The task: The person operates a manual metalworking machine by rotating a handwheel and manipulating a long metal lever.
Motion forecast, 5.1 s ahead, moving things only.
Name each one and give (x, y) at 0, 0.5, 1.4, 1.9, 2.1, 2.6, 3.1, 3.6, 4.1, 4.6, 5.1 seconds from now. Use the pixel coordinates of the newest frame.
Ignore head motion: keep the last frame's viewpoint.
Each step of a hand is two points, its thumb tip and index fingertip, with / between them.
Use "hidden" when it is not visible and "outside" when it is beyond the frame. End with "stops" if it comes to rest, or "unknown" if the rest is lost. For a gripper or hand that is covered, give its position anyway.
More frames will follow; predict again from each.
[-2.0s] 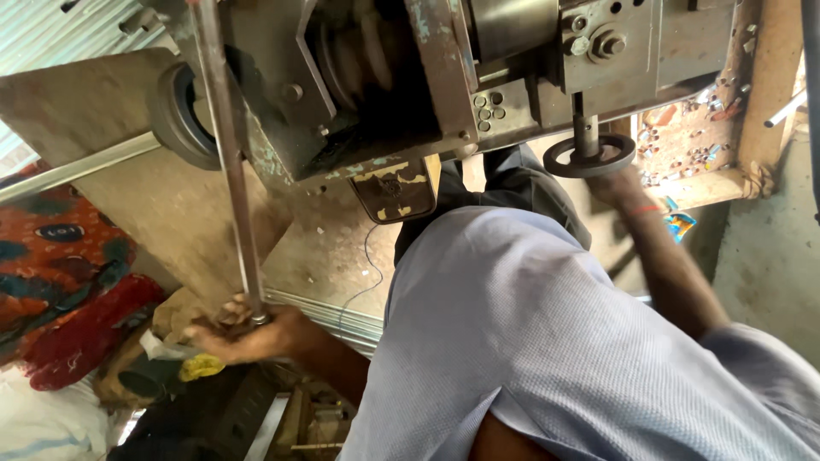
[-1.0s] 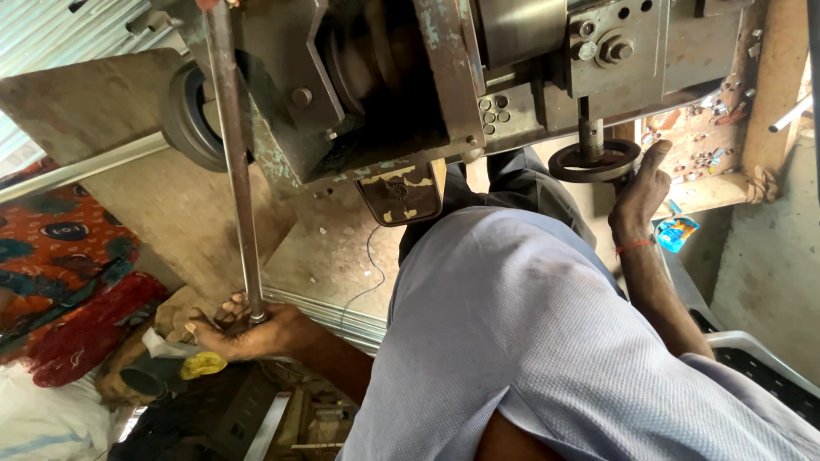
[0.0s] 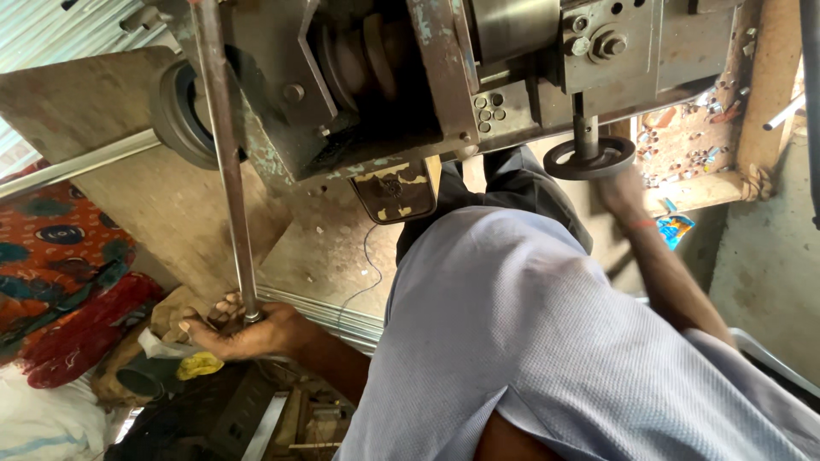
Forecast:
left hand: (218, 305)/(181, 323) (243, 293)/(203, 333) (225, 303)/(190, 327) (228, 301)/(194, 324) (234, 303)/(201, 323) (240, 296)/(200, 324) (240, 298)/(203, 322) (199, 338)/(192, 308) (230, 295)/(193, 325) (229, 300)/(196, 323) (219, 307)/(184, 324)
right hand: (587, 162)/(587, 163) (581, 161)/(580, 147) (658, 146)/(613, 148) (670, 133)/(627, 168) (669, 137)/(625, 165) (615, 159)/(611, 153) (578, 164)/(581, 149) (570, 173)/(568, 174) (664, 137)/(610, 153) (668, 131)/(614, 155) (546, 173)/(548, 168)

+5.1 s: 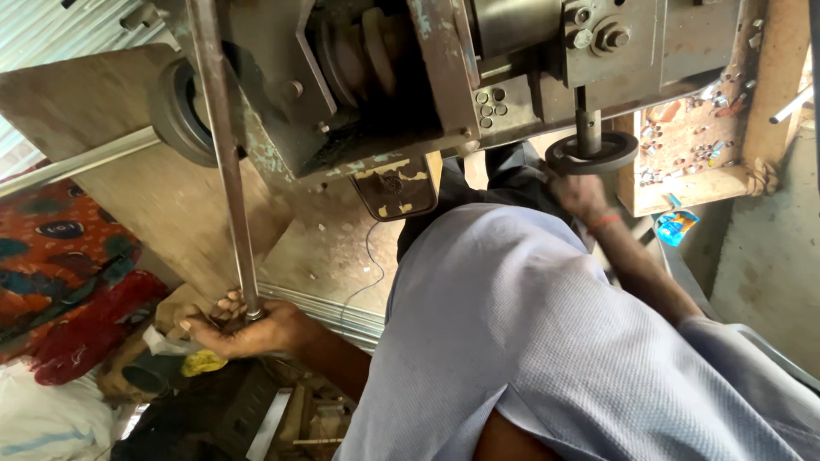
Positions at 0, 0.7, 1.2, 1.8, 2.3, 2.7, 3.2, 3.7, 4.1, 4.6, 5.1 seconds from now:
left hand: (222, 305)/(186, 322) (235, 294)/(195, 328) (224, 298)/(187, 317) (212, 334)/(191, 317) (234, 297)/(201, 321) (229, 296)/(198, 317) (238, 293)/(200, 325) (220, 314)/(187, 321) (226, 299)/(192, 320) (229, 300)/(194, 324) (241, 300)/(206, 324)
right hand: (549, 171)/(551, 167) (574, 169)/(580, 162) (562, 178)/(554, 184) (672, 138)/(619, 154) (654, 147)/(612, 168) (614, 164)/(608, 163) (583, 165)/(588, 150) (575, 168)/(575, 171) (665, 142)/(617, 143) (670, 136)/(614, 150) (562, 168)/(562, 167)

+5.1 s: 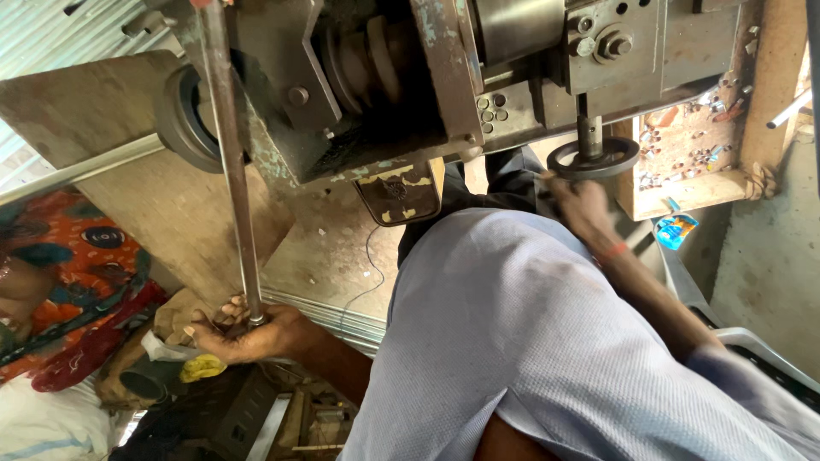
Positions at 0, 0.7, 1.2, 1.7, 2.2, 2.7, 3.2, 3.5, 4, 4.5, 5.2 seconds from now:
left hand: (239, 303)/(203, 328) (241, 301)/(207, 333) (230, 304)/(195, 327) (223, 302)/(187, 328) (224, 305)/(192, 323) (229, 295)/(188, 324) (239, 298)/(200, 328) (226, 304)/(184, 329) (233, 302)/(194, 332) stops
right hand: (559, 169)/(558, 168) (581, 159)/(586, 148) (580, 170)/(574, 159) (654, 140)/(606, 147) (662, 130)/(609, 142) (551, 169)/(556, 171) (571, 162)/(567, 155) (559, 181)/(554, 176) (607, 154)/(584, 172) (671, 139)/(631, 174) (545, 175)/(551, 179)

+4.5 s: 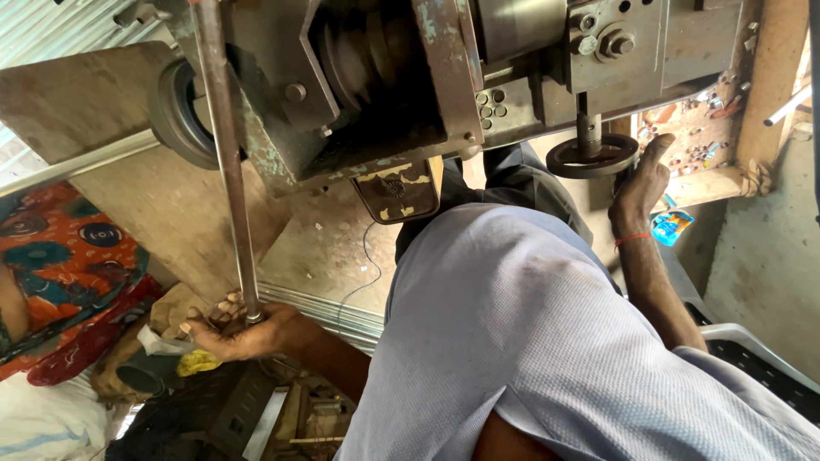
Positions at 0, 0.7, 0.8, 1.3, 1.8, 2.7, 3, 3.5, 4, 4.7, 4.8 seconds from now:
right hand: (675, 140)/(634, 175) (547, 175)/(553, 179) (571, 167)/(570, 163) (578, 166)/(573, 154) (605, 160)/(601, 145) (669, 140)/(612, 149) (675, 133)/(627, 170) (613, 153)/(602, 152) (582, 164)/(569, 159) (610, 153)/(582, 170) (647, 151)/(606, 151)

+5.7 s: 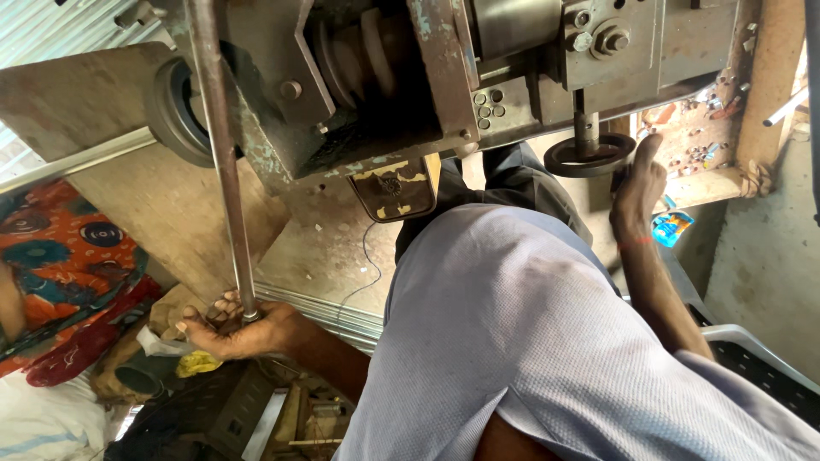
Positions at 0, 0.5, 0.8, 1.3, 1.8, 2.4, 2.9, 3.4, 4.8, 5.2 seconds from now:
left hand: (205, 337)/(189, 313) (227, 294)/(183, 321) (238, 296)/(197, 326) (223, 303)/(183, 323) (222, 308)/(194, 315) (218, 316)/(187, 317) (230, 297)/(191, 320) (234, 299)/(194, 330) (223, 303)/(186, 321) (230, 291)/(190, 318)
right hand: (658, 144)/(614, 169) (604, 171)/(594, 172) (567, 162)/(560, 152) (596, 167)/(589, 150) (666, 138)/(613, 145) (675, 132)/(617, 158) (601, 161)/(594, 159) (575, 159)/(575, 156) (672, 132)/(612, 144) (569, 167)/(566, 179)

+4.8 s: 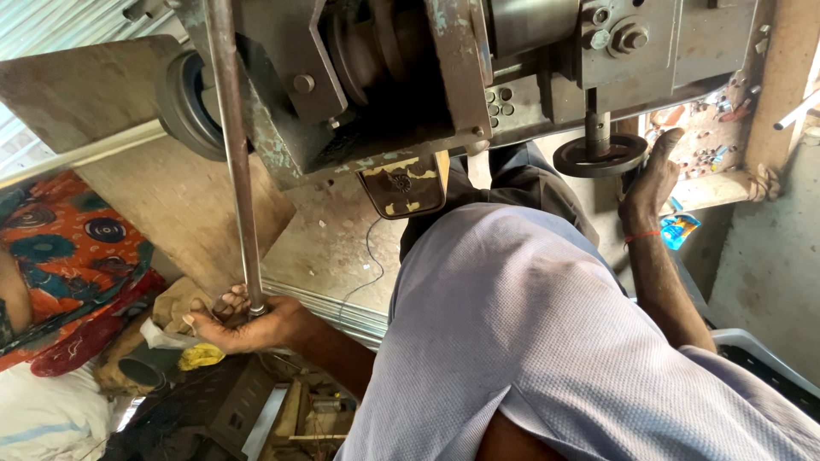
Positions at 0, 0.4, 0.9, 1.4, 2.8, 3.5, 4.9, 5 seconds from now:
left hand: (224, 296)/(188, 313) (232, 284)/(191, 310) (237, 286)/(195, 313) (229, 291)/(190, 316) (229, 304)/(197, 313) (242, 291)/(204, 326) (226, 294)/(192, 309) (203, 329)/(193, 302)
right hand: (679, 133)/(618, 145) (573, 167)/(570, 179) (571, 187)/(567, 182) (583, 176)/(573, 170) (643, 153)/(607, 166) (587, 174)/(577, 167) (678, 140)/(621, 159) (678, 136)/(624, 162)

